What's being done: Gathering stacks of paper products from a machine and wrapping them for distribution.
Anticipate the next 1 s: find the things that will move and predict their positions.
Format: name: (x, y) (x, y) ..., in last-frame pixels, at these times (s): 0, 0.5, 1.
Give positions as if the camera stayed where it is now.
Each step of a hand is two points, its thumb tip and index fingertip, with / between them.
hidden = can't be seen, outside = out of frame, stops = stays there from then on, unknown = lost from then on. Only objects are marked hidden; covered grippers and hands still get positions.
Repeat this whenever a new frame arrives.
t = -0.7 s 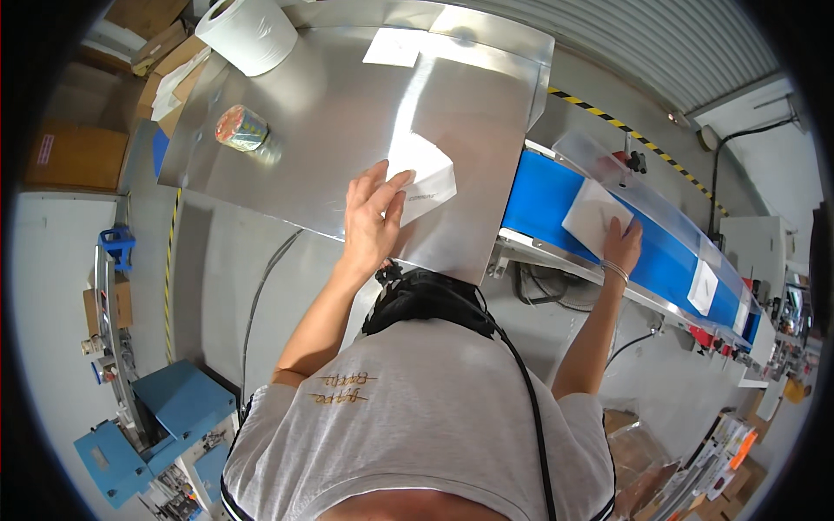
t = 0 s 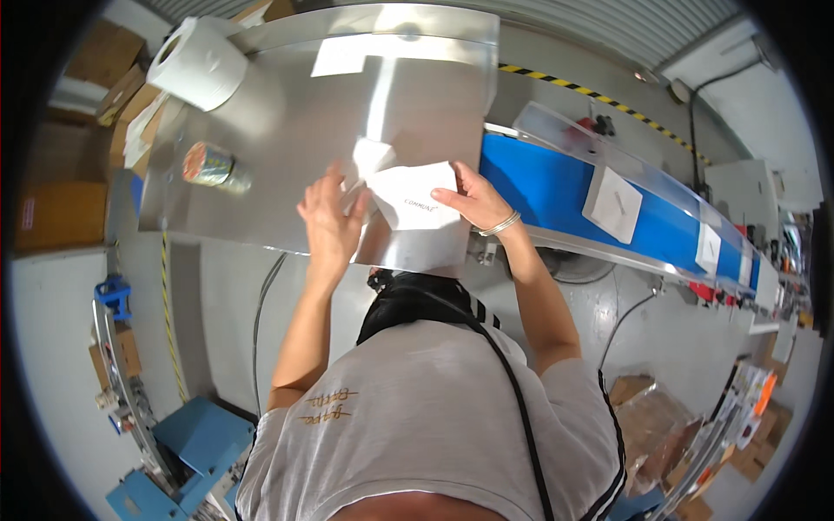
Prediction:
white paper napkin stack: (417, 197) (589, 192) (667, 221)
white paper napkin stack: (370, 160) (416, 178) (479, 201)
left hand: (365, 196)/(342, 165) (386, 200)/(396, 180) (423, 210)/(430, 181)
right hand: (436, 193)/(440, 179) (580, 186)/(610, 168) (499, 188)/(497, 182)

